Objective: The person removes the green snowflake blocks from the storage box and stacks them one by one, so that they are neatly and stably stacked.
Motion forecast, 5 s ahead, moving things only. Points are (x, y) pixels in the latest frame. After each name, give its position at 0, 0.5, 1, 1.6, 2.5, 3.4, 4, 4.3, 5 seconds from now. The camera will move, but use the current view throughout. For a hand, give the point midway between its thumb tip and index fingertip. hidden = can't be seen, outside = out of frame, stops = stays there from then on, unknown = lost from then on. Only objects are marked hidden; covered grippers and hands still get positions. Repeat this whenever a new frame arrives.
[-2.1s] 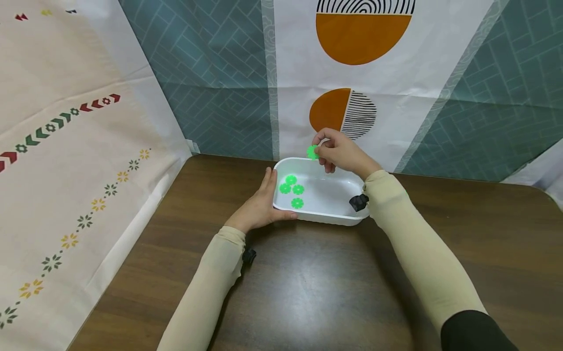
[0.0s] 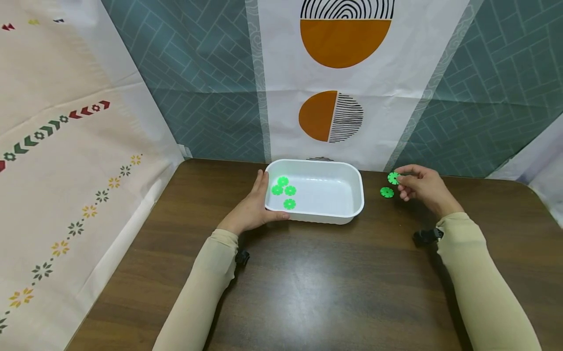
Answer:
green snowflake block: (394, 178) (389, 189) (387, 191) stops
right hand: (394, 176) (390, 186) (388, 187) (388, 187) (386, 187) (392, 178) (344, 154) (306, 164) (283, 204)

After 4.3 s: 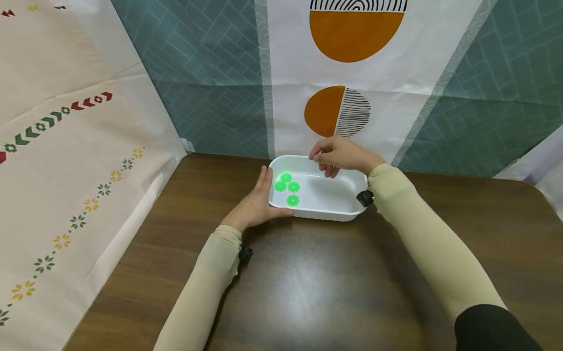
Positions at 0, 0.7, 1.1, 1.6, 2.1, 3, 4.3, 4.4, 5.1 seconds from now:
green snowflake block: (293, 200) (290, 200) (297, 194) (300, 184) (301, 183) (308, 152) (373, 163) (380, 163) (402, 172)
right hand: (312, 161) (287, 201) (291, 191) (301, 184) (301, 186) (304, 154) (368, 162) (375, 163) (398, 172)

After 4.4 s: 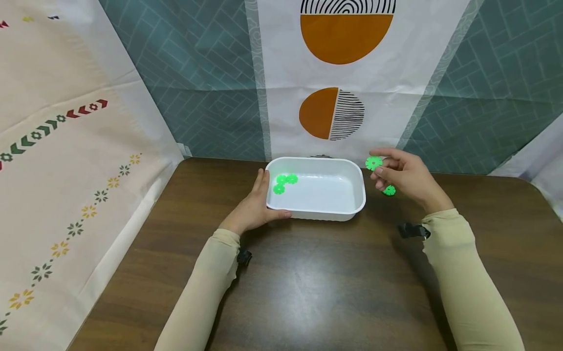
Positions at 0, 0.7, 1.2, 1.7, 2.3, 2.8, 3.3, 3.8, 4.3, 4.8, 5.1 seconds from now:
green snowflake block: (374, 163) (397, 171) (396, 179) (396, 183) (392, 184) stops
right hand: (369, 163) (392, 172) (392, 180) stops

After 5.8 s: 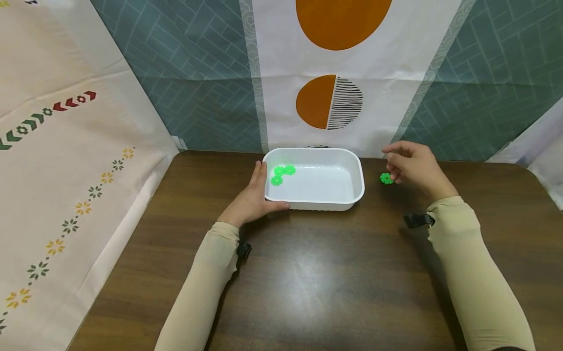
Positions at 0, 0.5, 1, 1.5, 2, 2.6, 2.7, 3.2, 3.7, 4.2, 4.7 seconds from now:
green snowflake block: (289, 170) (289, 170) (289, 170) (289, 170) (290, 172) (289, 168) (289, 164) (300, 135) (319, 130) (358, 142) (386, 153)
right hand: (383, 153) (328, 140) (290, 147) (283, 167) (288, 174) (289, 171) (288, 167) (293, 134) (313, 129) (351, 139) (380, 152)

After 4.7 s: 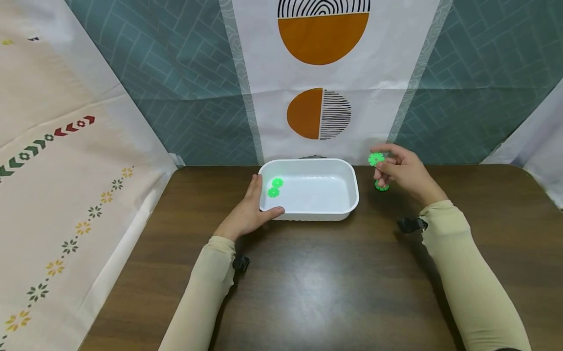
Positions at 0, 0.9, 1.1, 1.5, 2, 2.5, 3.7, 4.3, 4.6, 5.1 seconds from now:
green snowflake block: (376, 159) (385, 182) stops
right hand: (370, 158) (382, 180) (381, 181) (381, 181) (381, 179) (381, 179) (379, 180) stops

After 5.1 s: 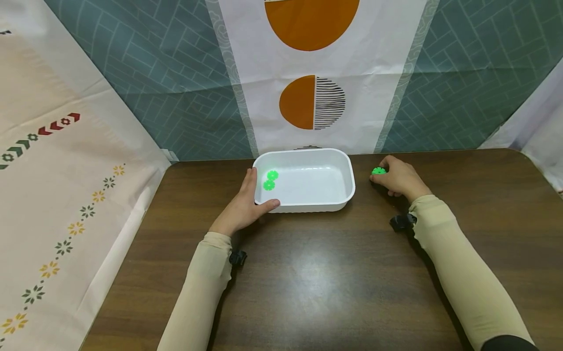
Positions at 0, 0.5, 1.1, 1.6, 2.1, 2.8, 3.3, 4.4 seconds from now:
green snowflake block: (273, 175) (273, 175) (273, 175) (273, 175) (273, 175) (276, 177) (278, 179) (279, 149)
right hand: (373, 173) (371, 158) (306, 145) (268, 149) (267, 174) (272, 178) (275, 181) (274, 150)

